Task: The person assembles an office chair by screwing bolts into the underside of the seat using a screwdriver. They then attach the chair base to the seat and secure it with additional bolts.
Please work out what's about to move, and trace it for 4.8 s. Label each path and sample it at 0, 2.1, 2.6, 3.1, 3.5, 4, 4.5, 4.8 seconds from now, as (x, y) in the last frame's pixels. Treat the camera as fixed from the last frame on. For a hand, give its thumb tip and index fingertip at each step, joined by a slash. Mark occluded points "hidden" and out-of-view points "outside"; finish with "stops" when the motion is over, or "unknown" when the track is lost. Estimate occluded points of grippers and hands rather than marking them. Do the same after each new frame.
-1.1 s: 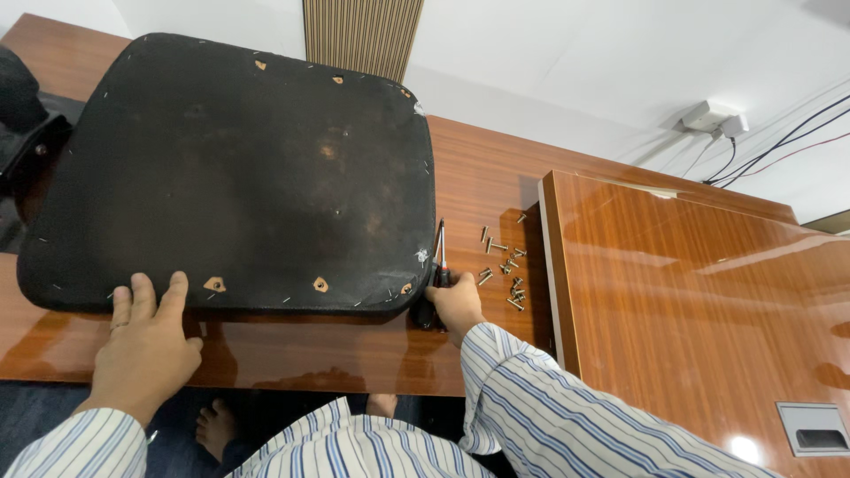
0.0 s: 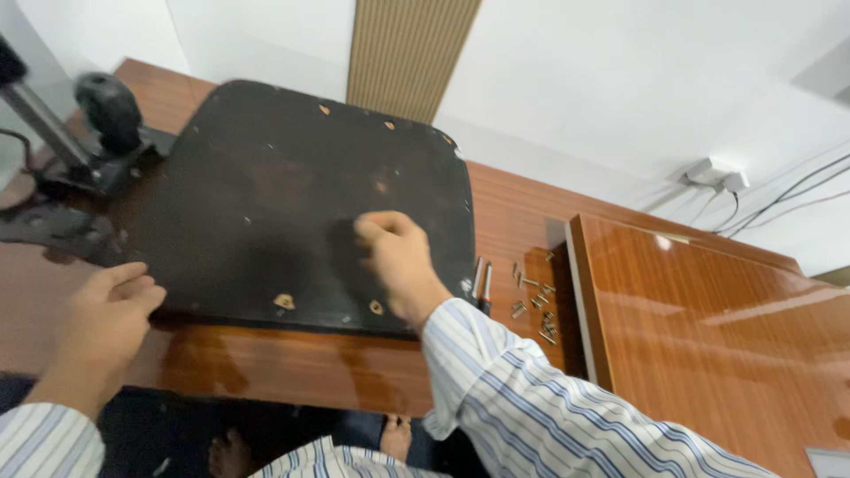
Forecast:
black wheeled chair base with gas lift and mounting plate: (46, 130) outside (261, 71) (227, 2) (234, 59) (260, 70) stops
left hand: (159, 288)/(141, 267) outside (280, 34)/(267, 19) (242, 124)/(241, 99) (224, 249)/(207, 201) (263, 294)/(267, 243) (255, 281)/(269, 248) (251, 278)/(264, 251)
right hand: (363, 226)/(362, 222) outside outside outside (270, 155)/(272, 158) (317, 217)/(324, 178) (319, 232)/(323, 184) (326, 221)/(321, 182)

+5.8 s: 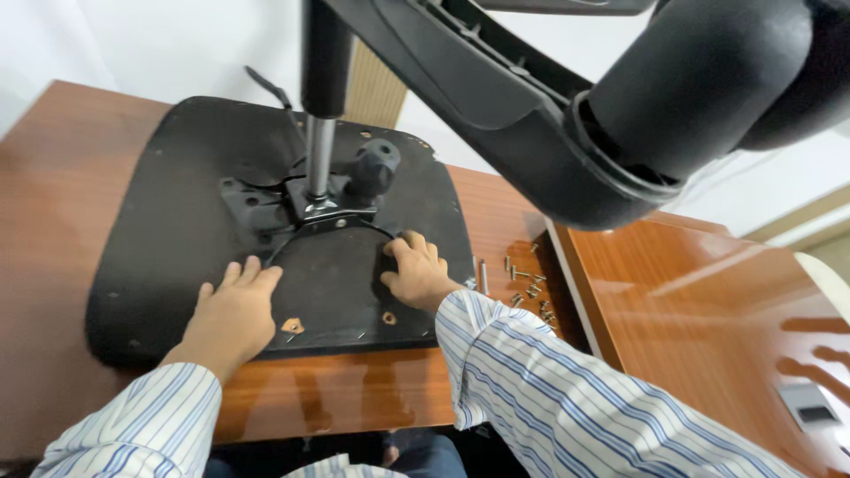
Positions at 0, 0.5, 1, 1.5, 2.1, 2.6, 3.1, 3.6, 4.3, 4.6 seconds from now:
black wheeled chair base with gas lift and mounting plate: (323, 104) (343, 101) (350, 107) (359, 103) (348, 104) (355, 123) (365, 131) (359, 133) (353, 135) (349, 116)
left hand: (258, 302)/(271, 267) (289, 341)/(270, 292) (306, 300)/(266, 262) (306, 288)/(271, 257) (293, 295)/(265, 251) (291, 295)/(264, 242) (294, 300)/(269, 248) (295, 289)/(250, 254) (277, 285)/(235, 253) (273, 285)/(236, 252)
right hand: (385, 276)/(387, 249) (382, 261)/(383, 229) (385, 288)/(385, 249) (386, 291)/(392, 247) (384, 294)/(390, 247) (386, 295)/(398, 279) (384, 299)/(394, 286) (384, 299)/(391, 257) (364, 298)/(377, 305) (370, 295)/(378, 305)

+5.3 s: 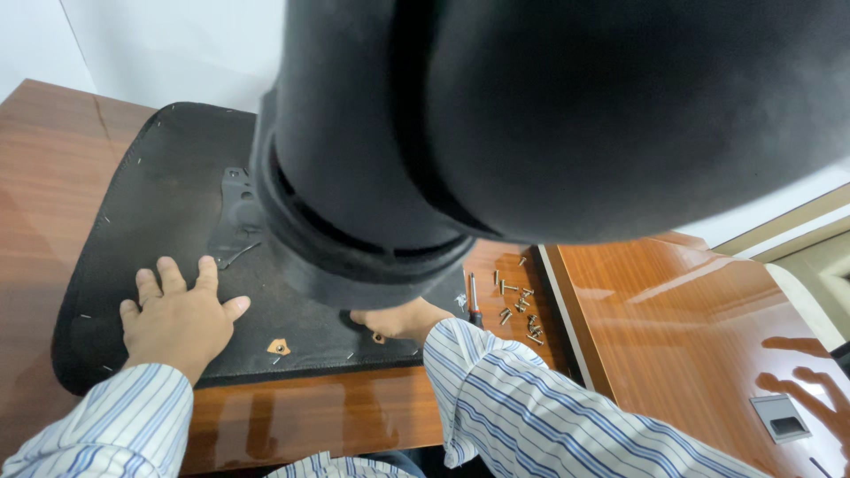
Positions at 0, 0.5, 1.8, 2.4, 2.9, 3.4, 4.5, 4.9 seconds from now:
left hand: (244, 294)/(209, 260) (241, 288)/(202, 254) (220, 303)/(169, 266) (207, 312)/(163, 276) (202, 318)/(157, 279) (193, 318)/(152, 273) (209, 360)/(173, 301) (205, 342)/(188, 285)
right hand: (355, 313)/(364, 327) (359, 323)/(363, 273) (361, 326)/(370, 277) (378, 333)/(383, 276) (386, 330)/(386, 279) (384, 331)/(386, 282) (385, 344)/(380, 295) (324, 329)/(331, 281)

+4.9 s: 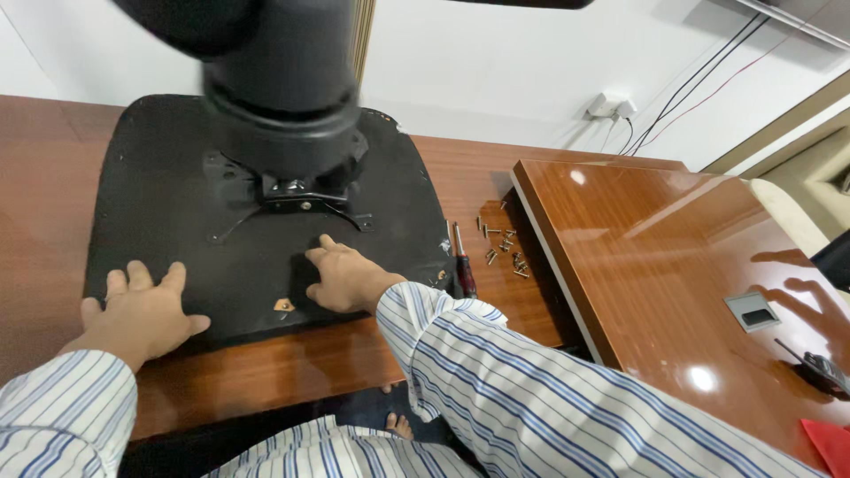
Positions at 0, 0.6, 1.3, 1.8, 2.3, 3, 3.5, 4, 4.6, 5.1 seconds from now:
black wheeled chair base with gas lift and mounting plate: (282, 93) (280, 93) (283, 99) (280, 96) (280, 96) (284, 124) stops
left hand: (209, 321)/(185, 273) (227, 320)/(220, 249) (225, 317)/(204, 257) (221, 315)/(204, 256) (222, 314)/(205, 255) (222, 320)/(205, 280) (244, 336)/(207, 292) (233, 349)/(209, 297) (260, 338)/(229, 293) (394, 313)/(377, 261)
right hand: (314, 294)/(315, 252) (267, 269)/(243, 220) (266, 268)/(246, 221) (264, 270)/(246, 227) (265, 270)/(246, 228) (318, 325)/(318, 271) (348, 296)/(354, 249) (360, 296)/(360, 250) (372, 291)/(369, 253) (477, 254)/(474, 244)

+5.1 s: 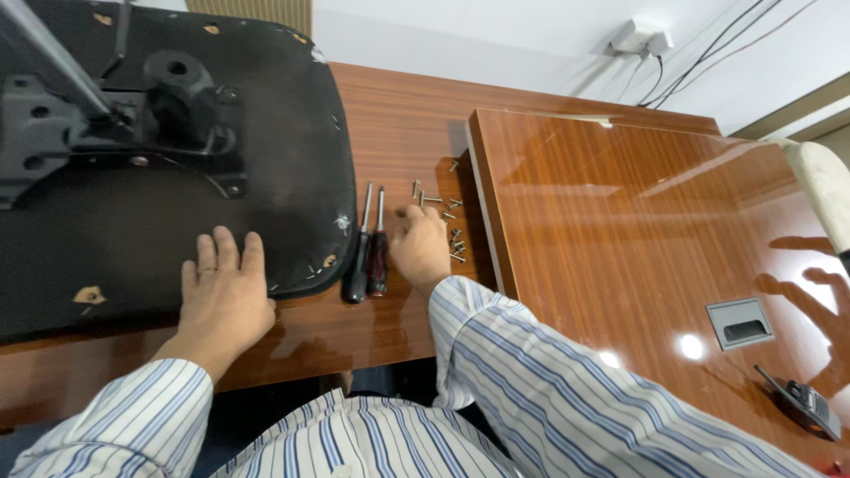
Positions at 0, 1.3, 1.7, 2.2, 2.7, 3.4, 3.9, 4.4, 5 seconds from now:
small metal bolt: hidden hidden hidden hidden (452, 241) (308, 239) (257, 217) (249, 201) (237, 207)
left hand: (268, 302)/(250, 234) (261, 312)/(256, 236) (265, 312)/(260, 237) (267, 310)/(260, 236) (269, 308)/(260, 235) (304, 244)/(307, 234) (247, 232)/(249, 217) (229, 304)/(219, 244) (210, 288)/(223, 227)
right hand: (400, 225)/(400, 212) (431, 244)/(438, 234) (444, 235)/(442, 216) (432, 246)/(439, 237) (436, 247)/(439, 251) (310, 238)/(311, 239) (264, 224)/(269, 211) (253, 203)/(252, 195) (244, 207)/(243, 207)

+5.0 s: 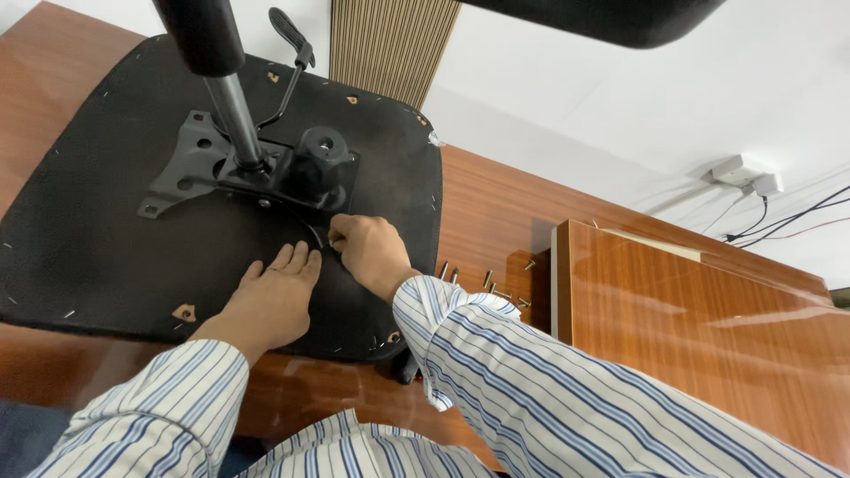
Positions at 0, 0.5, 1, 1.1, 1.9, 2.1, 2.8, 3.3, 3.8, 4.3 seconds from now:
right hand: (336, 240)/(335, 239) (329, 237)/(328, 235) (322, 242)/(323, 239) (325, 243)/(324, 239) (315, 247)/(328, 240) (319, 247)/(322, 236) (323, 248)/(331, 240) stops

